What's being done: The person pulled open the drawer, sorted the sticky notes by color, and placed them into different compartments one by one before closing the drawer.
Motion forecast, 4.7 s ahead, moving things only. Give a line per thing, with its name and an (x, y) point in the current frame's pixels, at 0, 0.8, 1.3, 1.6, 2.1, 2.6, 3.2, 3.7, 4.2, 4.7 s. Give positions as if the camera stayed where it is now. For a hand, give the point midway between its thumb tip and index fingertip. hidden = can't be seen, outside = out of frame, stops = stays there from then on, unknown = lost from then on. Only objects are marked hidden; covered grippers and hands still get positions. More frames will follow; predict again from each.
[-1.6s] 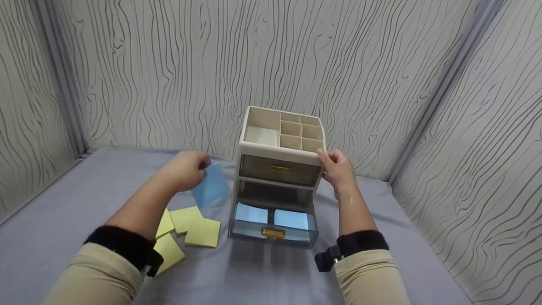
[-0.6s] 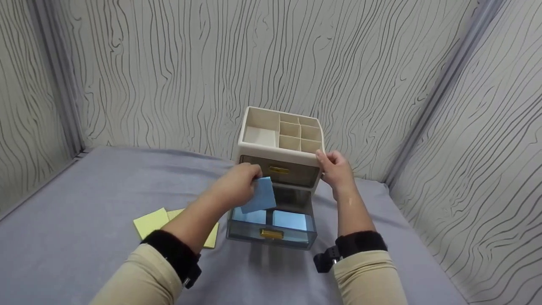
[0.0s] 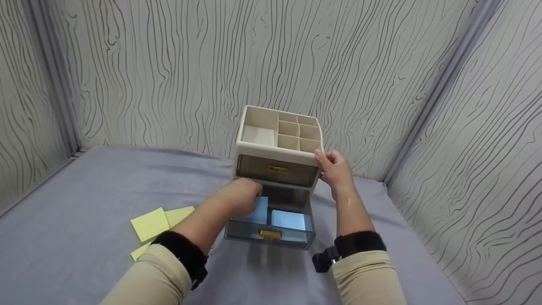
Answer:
blue sticky note pad: (255, 211) (258, 216) (258, 216) (253, 212) (241, 204) (241, 204) (241, 204) (241, 204) hidden hidden
translucent blue drawer with gold handle: (270, 226) (270, 226) (270, 226) (270, 226) (274, 228) (273, 227) (273, 219) (273, 210) (273, 202) (273, 195)
left hand: (260, 208) (263, 213) (264, 214) (282, 219) (283, 242) (287, 236) (280, 226) (282, 218) (282, 211) (282, 208)

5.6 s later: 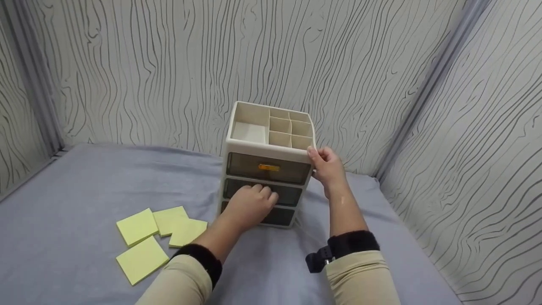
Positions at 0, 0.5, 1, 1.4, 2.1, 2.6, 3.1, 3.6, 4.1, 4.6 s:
translucent gray drawer with gold handle: (270, 216) (270, 216) (264, 214) (263, 214) (261, 227) (259, 234) (257, 241) stops
left hand: (275, 207) (265, 217) (262, 218) (262, 221) (260, 234) (259, 242) (258, 252) (257, 258) (252, 260) (212, 250)

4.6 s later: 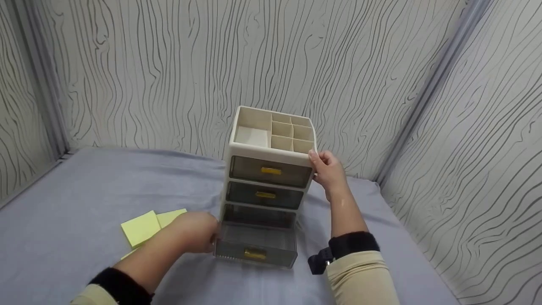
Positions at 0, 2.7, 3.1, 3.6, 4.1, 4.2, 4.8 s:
yellow sticky note pad: (128, 256) (177, 235) (216, 210) (241, 213) (238, 228) (239, 230) (243, 235)
left hand: (215, 251) (185, 223) (219, 206) (245, 209) (244, 225) (244, 229) (244, 233)

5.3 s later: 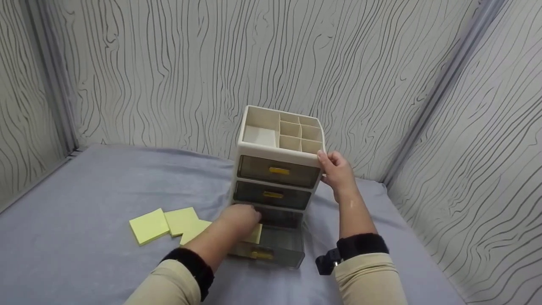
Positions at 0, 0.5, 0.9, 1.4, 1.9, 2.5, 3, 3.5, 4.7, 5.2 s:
yellow sticky note pad: (195, 230) (195, 230) (195, 230) (195, 230) (195, 230) (206, 235) (204, 237) (199, 237) (214, 215) (239, 212)
left hand: (255, 233) (254, 241) (256, 239) (236, 220) (210, 236) (208, 243) (211, 239) (206, 231) (214, 206) (242, 208)

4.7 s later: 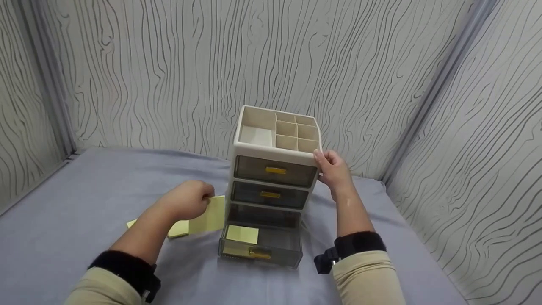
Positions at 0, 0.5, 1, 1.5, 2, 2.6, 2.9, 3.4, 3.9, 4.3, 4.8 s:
yellow sticky note pad: (207, 215) (233, 212) (251, 223) (248, 232) (249, 233) (250, 235) (251, 235) (251, 236) (243, 235) stops
yellow sticky note pad: (179, 229) (179, 229) (179, 229) (179, 229) (179, 229) (179, 229) (179, 229) (179, 229) (179, 229) (179, 229) (191, 223)
left hand: (211, 206) (239, 208) (260, 218) (256, 228) (252, 231) (252, 233) (252, 236) (250, 239) (246, 233) (222, 220) (199, 230)

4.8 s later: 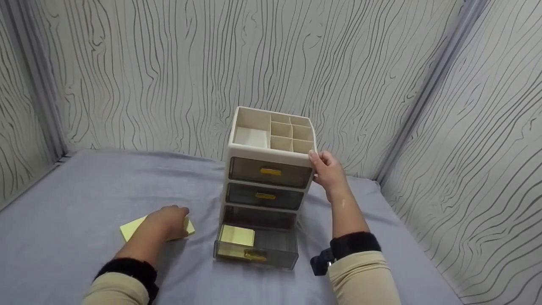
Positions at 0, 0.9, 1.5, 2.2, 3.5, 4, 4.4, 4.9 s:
yellow sticky note pad: (185, 227) (184, 228) (178, 228) (190, 215) (268, 232) (279, 240) stops
left hand: (194, 233) (190, 235) (185, 220) (197, 211) (271, 227) (283, 239) (279, 242) (277, 243)

